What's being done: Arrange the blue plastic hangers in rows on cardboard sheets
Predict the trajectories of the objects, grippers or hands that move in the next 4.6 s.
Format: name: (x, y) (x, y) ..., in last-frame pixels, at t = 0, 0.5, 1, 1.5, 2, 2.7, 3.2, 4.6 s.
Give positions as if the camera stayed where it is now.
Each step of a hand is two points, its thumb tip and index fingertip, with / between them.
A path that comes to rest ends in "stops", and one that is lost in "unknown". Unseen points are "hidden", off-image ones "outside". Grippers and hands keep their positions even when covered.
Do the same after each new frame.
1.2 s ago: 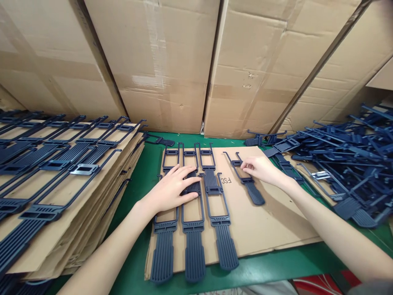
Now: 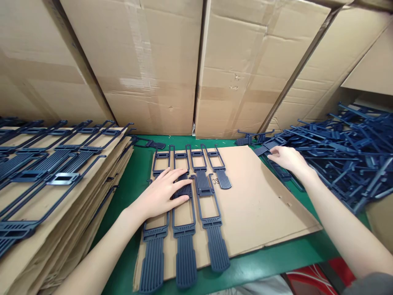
blue plastic hanger: (270, 145) (269, 145) (275, 143) (283, 139) (266, 192) (251, 215) (240, 214) (237, 215)
right hand: (268, 156)/(269, 152) (263, 150)/(267, 146) unknown

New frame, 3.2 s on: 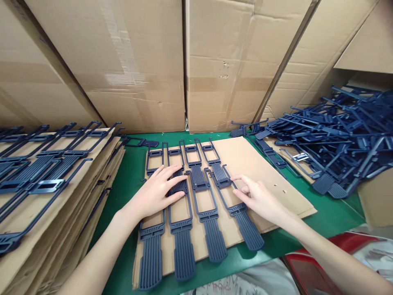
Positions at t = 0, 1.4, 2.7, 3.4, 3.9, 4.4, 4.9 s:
right hand: (237, 190)/(231, 184) (236, 194)/(229, 184) (215, 191)/(212, 172) (220, 179)/(215, 168) (271, 162)/(273, 163) (268, 162)/(268, 164) (269, 155)/(273, 147)

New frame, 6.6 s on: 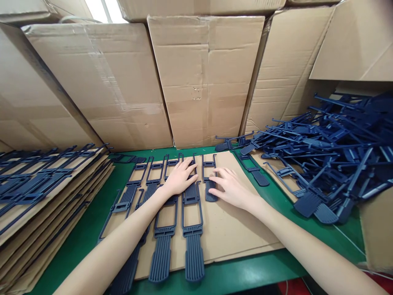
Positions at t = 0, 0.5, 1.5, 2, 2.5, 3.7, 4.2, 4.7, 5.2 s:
blue plastic hanger: (254, 169) (254, 169) (251, 168) (245, 154) (238, 168) (234, 206) (221, 214) (215, 220) (215, 220)
right hand: (210, 189)/(209, 183) (209, 193)/(206, 178) (249, 170)/(249, 169) (251, 151)/(248, 151) (236, 160)/(236, 160) (218, 178)/(221, 174) (216, 181)/(216, 177) (215, 186)/(212, 184) (212, 200)/(207, 193)

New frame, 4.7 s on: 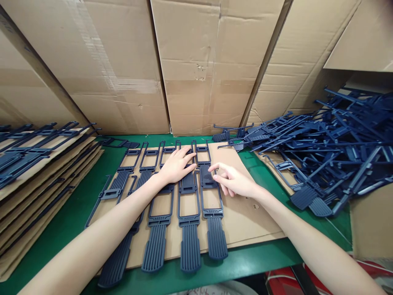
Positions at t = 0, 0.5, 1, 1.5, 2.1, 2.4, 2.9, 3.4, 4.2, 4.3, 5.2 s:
right hand: (213, 176)/(210, 174) (209, 190)/(205, 183) (213, 189)/(207, 183) (214, 188)/(208, 183) (212, 190)/(203, 181) (212, 189)/(202, 182) (210, 188)/(203, 170) (210, 188)/(204, 173) (214, 176)/(208, 168) (221, 164)/(214, 160) (240, 142)/(235, 142)

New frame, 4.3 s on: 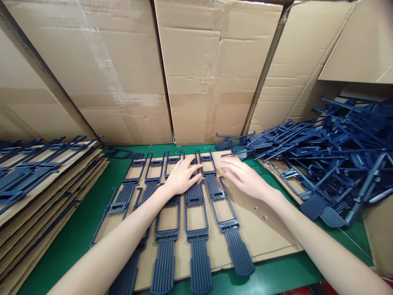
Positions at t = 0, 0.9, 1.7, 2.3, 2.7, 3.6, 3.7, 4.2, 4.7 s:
blue plastic hanger: (249, 152) (248, 149) (239, 132) (241, 154) (245, 166) (245, 171) (245, 171) (244, 174) (231, 173)
right hand: (227, 173)/(220, 169) (244, 150)/(239, 150) (245, 128)/(243, 121) (235, 136)/(238, 133) (234, 145)/(231, 142) (230, 153)/(229, 150) (230, 154)/(230, 150) (230, 157)/(229, 154) (230, 158)/(230, 159)

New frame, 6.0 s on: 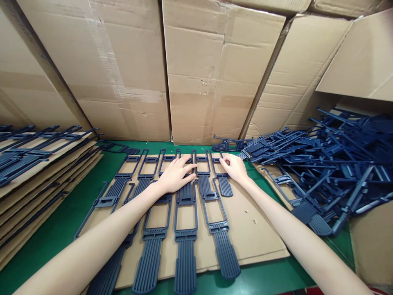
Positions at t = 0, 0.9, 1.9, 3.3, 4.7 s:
blue plastic hanger: (255, 150) (255, 150) (258, 149) (284, 131) hidden
right hand: (221, 159)/(225, 167) (240, 162)/(235, 164) (242, 162)/(239, 159) (294, 126)/(308, 118) unknown

